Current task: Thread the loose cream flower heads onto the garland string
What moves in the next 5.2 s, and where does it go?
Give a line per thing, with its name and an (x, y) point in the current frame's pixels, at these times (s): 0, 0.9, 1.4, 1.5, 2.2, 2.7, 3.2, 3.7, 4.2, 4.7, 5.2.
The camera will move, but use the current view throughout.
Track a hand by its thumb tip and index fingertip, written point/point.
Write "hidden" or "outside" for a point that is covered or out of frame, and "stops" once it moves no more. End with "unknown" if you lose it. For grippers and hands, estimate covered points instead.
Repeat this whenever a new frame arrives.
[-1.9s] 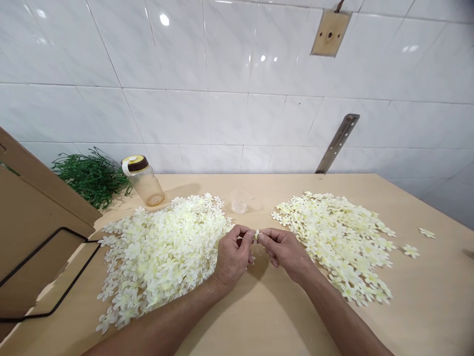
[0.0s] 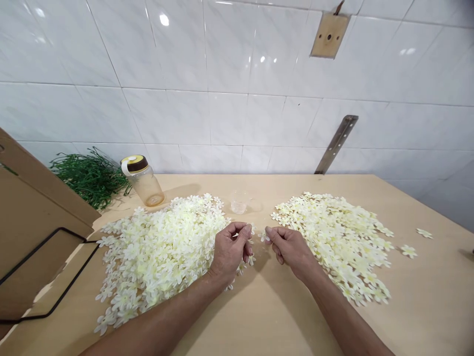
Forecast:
left hand: (251, 226)/(251, 234) (259, 232)/(258, 240) (260, 231)/(257, 239) (260, 231)/(259, 239) (255, 227)/(252, 234) (249, 224)/(249, 232) (256, 233)/(255, 239) (260, 233)/(258, 241) (256, 232)/(254, 239) (258, 231)/(256, 239) (259, 230)/(256, 237)
right hand: (267, 229)/(267, 246) (260, 236)/(264, 249) (260, 236)/(266, 251) (260, 235)/(266, 251) (270, 227)/(270, 243) (261, 239)/(256, 234) (258, 238)/(254, 243) (259, 238)/(263, 250) (258, 236)/(258, 246) (260, 234)/(263, 249) (261, 232)/(263, 248)

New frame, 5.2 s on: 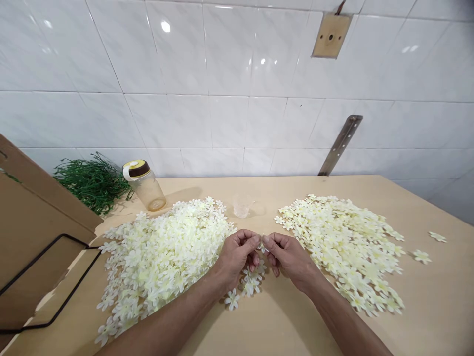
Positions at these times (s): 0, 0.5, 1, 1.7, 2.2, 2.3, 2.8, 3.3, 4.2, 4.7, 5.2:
small stack of cream fabric flowers: (261, 244) (272, 235) (276, 238) (263, 242) (268, 241) (270, 241) (255, 235) (254, 239) hidden hidden hidden
left hand: (263, 236)/(259, 243) (254, 228)/(251, 237) (251, 227)/(250, 238) (267, 237)/(258, 240) (254, 228)/(246, 230) (254, 228)/(246, 230) (260, 234)/(254, 237) (252, 227)/(252, 236) (274, 254)/(273, 252) (272, 262)/(271, 273) (277, 268)/(275, 276)
right hand: (264, 238)/(268, 254) (276, 230)/(277, 245) (280, 227)/(287, 245) (263, 236)/(273, 257) (271, 233)/(276, 251) (272, 232)/(277, 252) (264, 236)/(256, 242) (265, 244)/(260, 242) (278, 227)/(274, 241) (288, 227)/(286, 222) (297, 231)/(293, 231)

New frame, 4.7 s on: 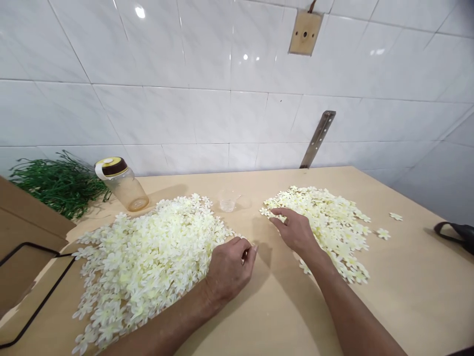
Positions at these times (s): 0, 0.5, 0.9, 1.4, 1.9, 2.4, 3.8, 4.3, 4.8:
small stack of cream fabric flowers: (264, 212) (264, 212) (267, 207) (269, 211) (267, 214) (248, 218) (245, 221) (253, 213) (252, 214)
left hand: (256, 250)/(256, 261) (261, 255)/(259, 263) (266, 215)/(266, 213) (267, 218)/(271, 212) (271, 210)/(264, 209) (250, 211)/(246, 214) (246, 217)/(242, 230) (251, 225)/(252, 224) (233, 243)/(235, 247)
right hand: (271, 217)/(269, 213) (280, 220)/(277, 220) (280, 221)/(280, 219) (292, 210)/(289, 202) (269, 215)/(263, 211) (247, 218)/(241, 218) (246, 222)/(246, 234) (253, 215)/(254, 224) (251, 218)/(251, 216)

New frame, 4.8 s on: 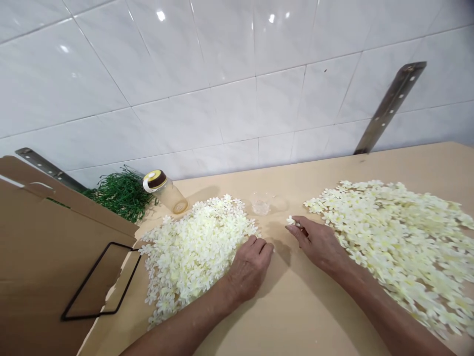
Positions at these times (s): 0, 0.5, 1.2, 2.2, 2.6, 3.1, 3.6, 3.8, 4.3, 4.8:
small stack of cream fabric flowers: (290, 221) (288, 224) (286, 231) (285, 232) (286, 226) (301, 225) (303, 220) (305, 221) (298, 224) (297, 223)
left hand: (270, 254)/(273, 257) (225, 224)/(218, 216) (284, 224)/(286, 236) (281, 225)/(283, 238) (283, 225)/(288, 238) (283, 226)/(287, 233) (282, 225)/(282, 229) (282, 226)/(283, 230) (278, 226)/(284, 233) (278, 225)/(284, 233)
right hand: (290, 226)/(290, 222) (289, 228)/(286, 223) (287, 231)/(293, 246) (286, 233)/(294, 246) (290, 230)/(281, 221) (296, 224)/(299, 237) (296, 221)/(302, 232) (295, 221)/(302, 233) (293, 225)/(301, 244) (295, 224)/(291, 229)

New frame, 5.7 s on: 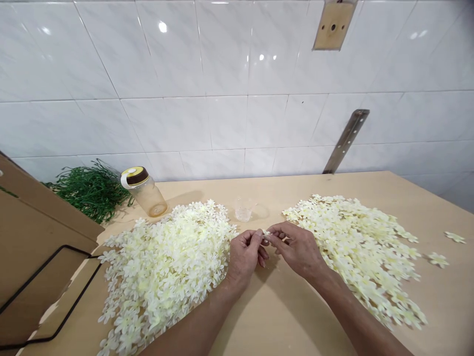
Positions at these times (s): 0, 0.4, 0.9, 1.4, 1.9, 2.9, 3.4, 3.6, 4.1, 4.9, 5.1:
left hand: (263, 231)/(267, 242) (262, 229)/(264, 234) (262, 229)/(266, 243) (261, 228)/(264, 241) (268, 233)/(270, 241) (267, 232)/(270, 240) (267, 233)/(271, 242) (263, 229)/(268, 240) (265, 231)/(264, 237) (271, 238)/(277, 242) (272, 244)/(275, 241)
right hand: (269, 236)/(267, 235) (269, 236)/(267, 225) (266, 237)/(265, 238) (264, 240)/(261, 231) (275, 230)/(266, 230) (268, 235)/(265, 227) (271, 231)/(270, 236) (269, 234)/(271, 239) (272, 232)/(273, 224) (270, 233)/(268, 230) (274, 233)/(269, 231)

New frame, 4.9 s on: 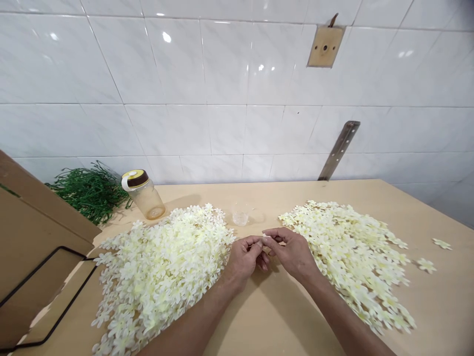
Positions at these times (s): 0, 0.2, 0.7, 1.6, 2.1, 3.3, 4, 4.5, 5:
left hand: (267, 242)/(273, 245) (268, 248)/(271, 245) (268, 241)/(267, 244) (263, 237)/(265, 245) (265, 238)/(267, 244) (263, 235)/(263, 243) (257, 231)/(256, 236) (262, 237)/(263, 244) (262, 235)/(263, 244)
right hand: (266, 237)/(264, 234) (270, 237)/(265, 235) (267, 237)/(265, 243) (267, 239)/(264, 235) (268, 237)/(265, 242) (269, 232)/(272, 247) (266, 239)/(264, 242) (268, 238)/(264, 240) (270, 238)/(267, 243)

